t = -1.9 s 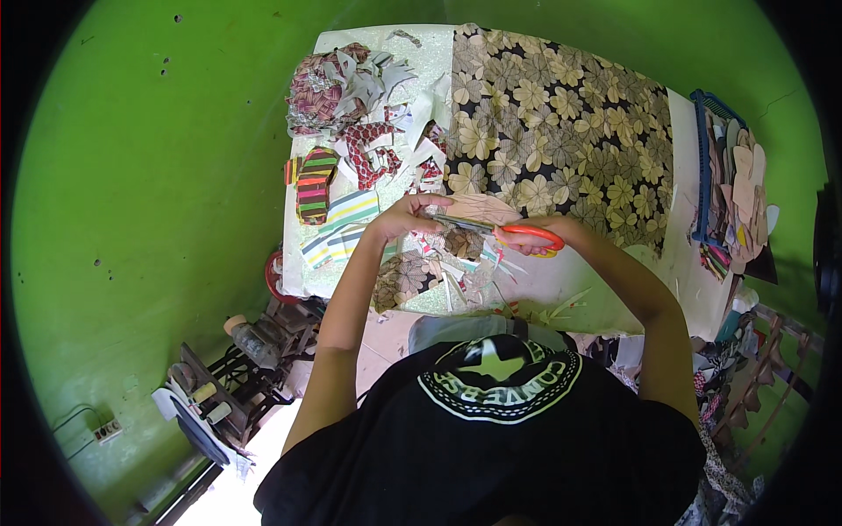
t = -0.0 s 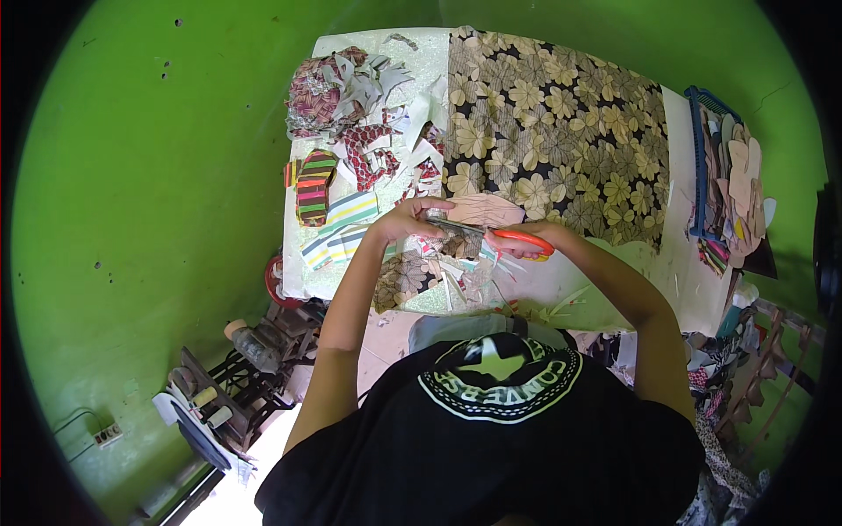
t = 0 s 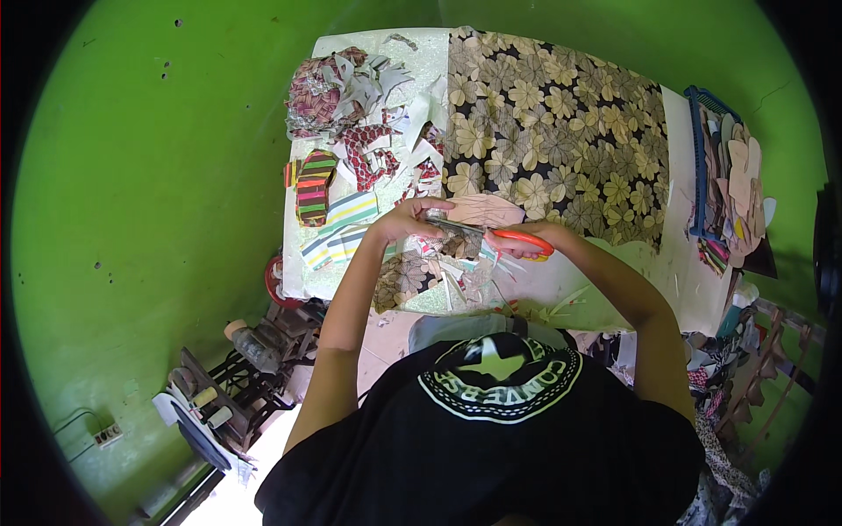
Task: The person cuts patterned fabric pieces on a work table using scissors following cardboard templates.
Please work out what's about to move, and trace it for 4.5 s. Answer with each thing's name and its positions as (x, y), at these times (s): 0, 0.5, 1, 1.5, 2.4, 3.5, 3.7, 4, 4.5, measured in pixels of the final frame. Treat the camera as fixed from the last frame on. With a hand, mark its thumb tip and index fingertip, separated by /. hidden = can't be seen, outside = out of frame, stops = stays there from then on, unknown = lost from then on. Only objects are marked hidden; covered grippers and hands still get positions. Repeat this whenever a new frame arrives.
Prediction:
orange and yellow handled scissors: (497, 235) (495, 233) (531, 266) (547, 215) (506, 178) stops
tan cardboard template: (483, 209) (483, 208) (479, 205) (473, 200) (467, 195) stops
left hand: (440, 238)/(454, 209) (441, 238)/(454, 207) (442, 228)/(446, 206) (446, 202)/(442, 196) (441, 194)/(427, 184) (440, 195)/(427, 184) (439, 196)/(425, 185) (443, 193)/(434, 190) (444, 194)/(438, 198)
right hand: (484, 236)/(510, 254) (481, 234)/(510, 252) (527, 266)/(548, 286) (529, 228)/(544, 225) (501, 202)/(519, 190) stops

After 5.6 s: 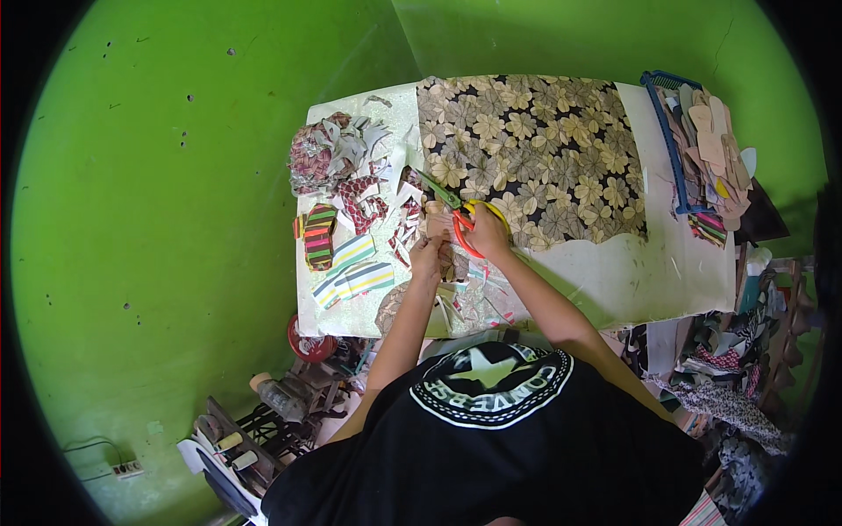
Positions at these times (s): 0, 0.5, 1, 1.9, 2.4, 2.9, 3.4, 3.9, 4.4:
orange and yellow handled scissors: (459, 208) (461, 210) (459, 214) (483, 304) (470, 316) (465, 302) (469, 298) stops
left hand: (441, 234)/(442, 235) (444, 237)/(421, 229) (447, 238)/(439, 226) (471, 242)/(440, 221) (471, 240)/(438, 215) (471, 244)/(434, 218) (475, 249)/(437, 221) stops
right hand: (463, 230)/(475, 213) (463, 230)/(475, 214) (459, 230)/(472, 214) (486, 299)/(473, 321) (472, 312)/(455, 333) (469, 299)/(447, 320) (472, 291)/(452, 314) stops

